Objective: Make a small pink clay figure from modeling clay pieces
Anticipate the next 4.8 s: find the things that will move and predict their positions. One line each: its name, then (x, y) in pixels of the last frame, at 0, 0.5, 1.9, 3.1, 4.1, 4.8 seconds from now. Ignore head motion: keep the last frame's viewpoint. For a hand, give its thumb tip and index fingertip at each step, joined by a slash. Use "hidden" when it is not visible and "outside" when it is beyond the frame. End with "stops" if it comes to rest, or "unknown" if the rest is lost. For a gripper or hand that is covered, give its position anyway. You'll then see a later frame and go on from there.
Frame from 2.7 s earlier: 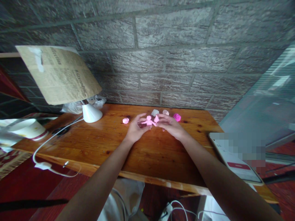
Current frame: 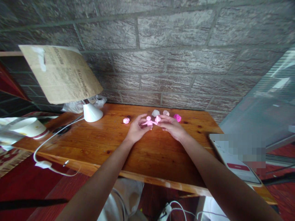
right hand: (157, 125)/(157, 117) (158, 126)/(156, 118) (160, 126)/(158, 120) (154, 118)/(153, 118) (155, 122)/(153, 114) (157, 118)/(157, 115)

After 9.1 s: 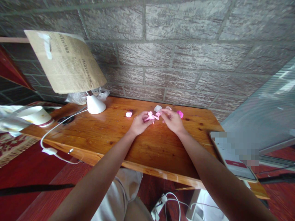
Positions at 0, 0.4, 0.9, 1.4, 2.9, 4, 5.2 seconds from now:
small pink clay umbrella: (158, 115) (159, 115) (159, 115) (160, 116) (160, 112) (162, 111) (164, 111)
left hand: (155, 121)/(152, 115) (155, 121)/(152, 114) (155, 119)/(151, 111) (155, 120)/(152, 112) (154, 118)/(149, 109) stops

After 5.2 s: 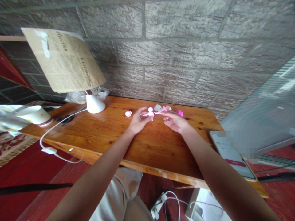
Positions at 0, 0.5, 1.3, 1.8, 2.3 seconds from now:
left hand: (153, 117)/(148, 109) (153, 119)/(148, 109) (144, 110)/(142, 105) (157, 119)/(155, 117) (156, 118)/(154, 115)
right hand: (160, 113)/(164, 110) (160, 114)/(163, 110) (157, 118)/(158, 111) (157, 117)/(157, 109) (157, 115)/(158, 109)

